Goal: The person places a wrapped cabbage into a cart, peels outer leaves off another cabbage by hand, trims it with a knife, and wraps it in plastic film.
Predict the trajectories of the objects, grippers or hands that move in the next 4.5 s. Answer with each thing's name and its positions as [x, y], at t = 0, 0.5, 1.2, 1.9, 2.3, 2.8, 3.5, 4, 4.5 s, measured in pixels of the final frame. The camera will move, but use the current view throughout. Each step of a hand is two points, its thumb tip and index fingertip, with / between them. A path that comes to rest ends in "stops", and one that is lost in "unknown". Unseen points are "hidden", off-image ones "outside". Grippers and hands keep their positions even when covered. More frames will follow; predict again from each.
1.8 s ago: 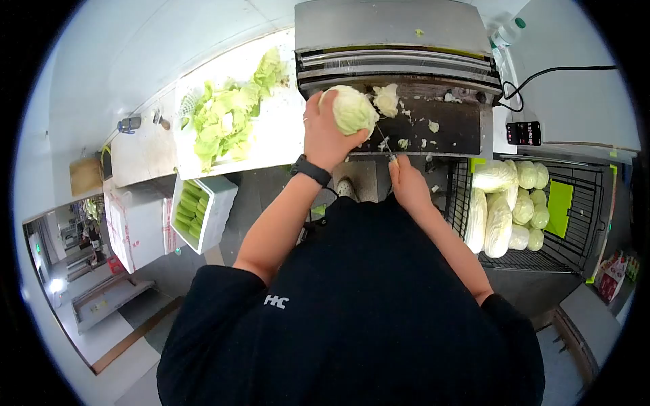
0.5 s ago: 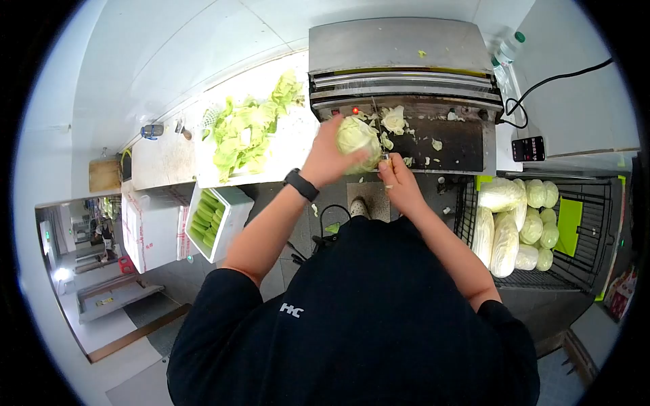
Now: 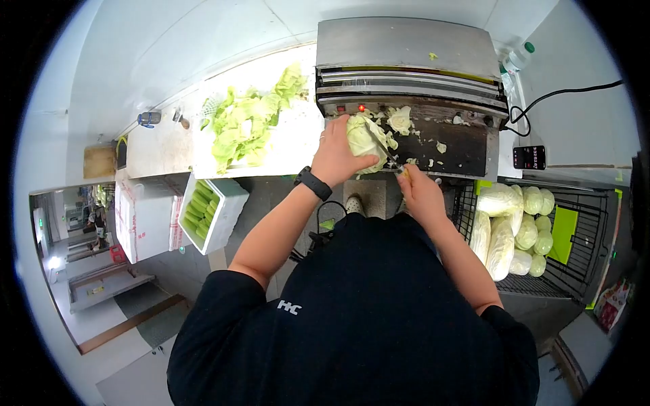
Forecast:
round green cabbage: [365, 143] [363, 142] [360, 148] [351, 149] [349, 151] [349, 151] [347, 151] [277, 176] [187, 192]
wooden-handled knife: [391, 157] [388, 151] [394, 154] [464, 127] [460, 130] [465, 135] [466, 123] stops
pale cabbage trimmings: [399, 122] [399, 122] [399, 122] [399, 122] [399, 122] [399, 122] [405, 136] [399, 118] hidden
left hand: [373, 156]/[345, 113] [369, 157]/[343, 116] [363, 160]/[340, 118] [356, 158]/[327, 126] [353, 157]/[325, 129] [353, 156]/[326, 128] [350, 155]/[323, 128] [258, 182]/[256, 159] [217, 205]/[180, 176]
right hand: [399, 174]/[404, 166] [394, 164]/[401, 168] [395, 164]/[402, 165] [475, 133]/[478, 125] [460, 143]/[461, 132] [476, 141]/[477, 132] [413, 160]/[409, 130] [404, 126]/[394, 108] [217, 128]/[228, 114]

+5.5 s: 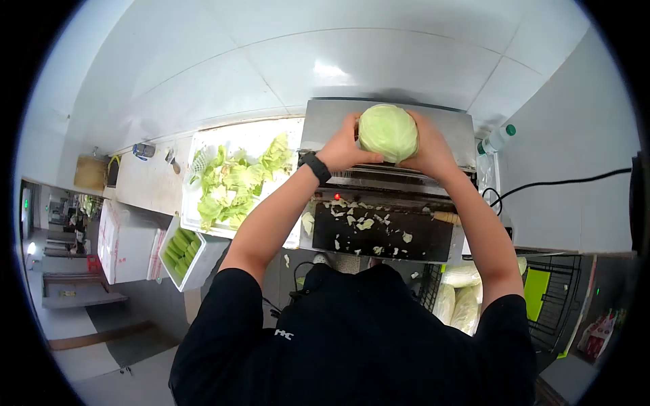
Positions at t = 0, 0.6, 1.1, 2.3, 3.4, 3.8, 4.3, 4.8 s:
round green cabbage: [387, 133] [387, 134] [390, 135] [391, 134] [391, 134] [395, 132] [401, 135] [401, 135]
left hand: [380, 157]/[365, 113] [376, 150]/[368, 113] [383, 145]/[370, 109] [208, 197]/[192, 181] [324, 177]/[330, 173] [315, 170]/[322, 166] [318, 173]/[321, 174] [320, 173]/[320, 173]
right hand: [399, 162]/[404, 112] [409, 156]/[404, 115] [407, 159]/[409, 115] [283, 192]/[274, 175] [418, 152]/[423, 117] [397, 152]/[389, 108] [438, 142]/[442, 123] [471, 186]/[476, 176]

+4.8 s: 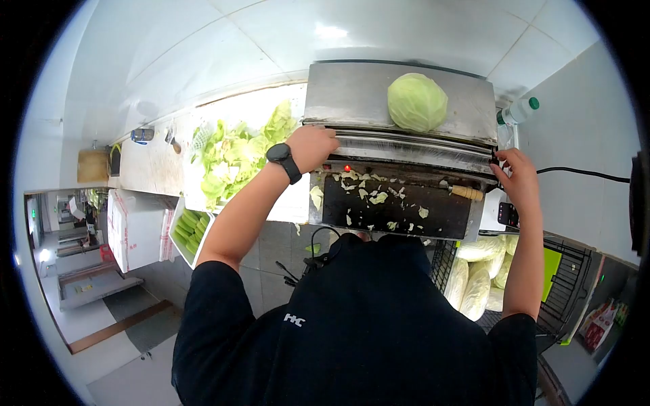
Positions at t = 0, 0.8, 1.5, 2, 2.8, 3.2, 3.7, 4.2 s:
clear plastic film: [406, 151] [406, 151] [405, 150] [405, 148] [409, 147] [409, 165] [413, 145] [413, 67]
left hand: [327, 145]/[327, 145] [213, 158]/[210, 139] [314, 145]/[322, 141] [329, 146]/[329, 144] [332, 139]/[333, 137] [319, 162]/[319, 158] [280, 126]/[279, 124] [319, 20]/[320, 22]
right hand: [494, 164]/[499, 153] [497, 166]/[499, 156] [482, 171]/[483, 167] [484, 169]/[485, 166] [486, 162]/[488, 159] [502, 185]/[504, 181] [554, 186]/[556, 183] [510, 49]/[511, 52]

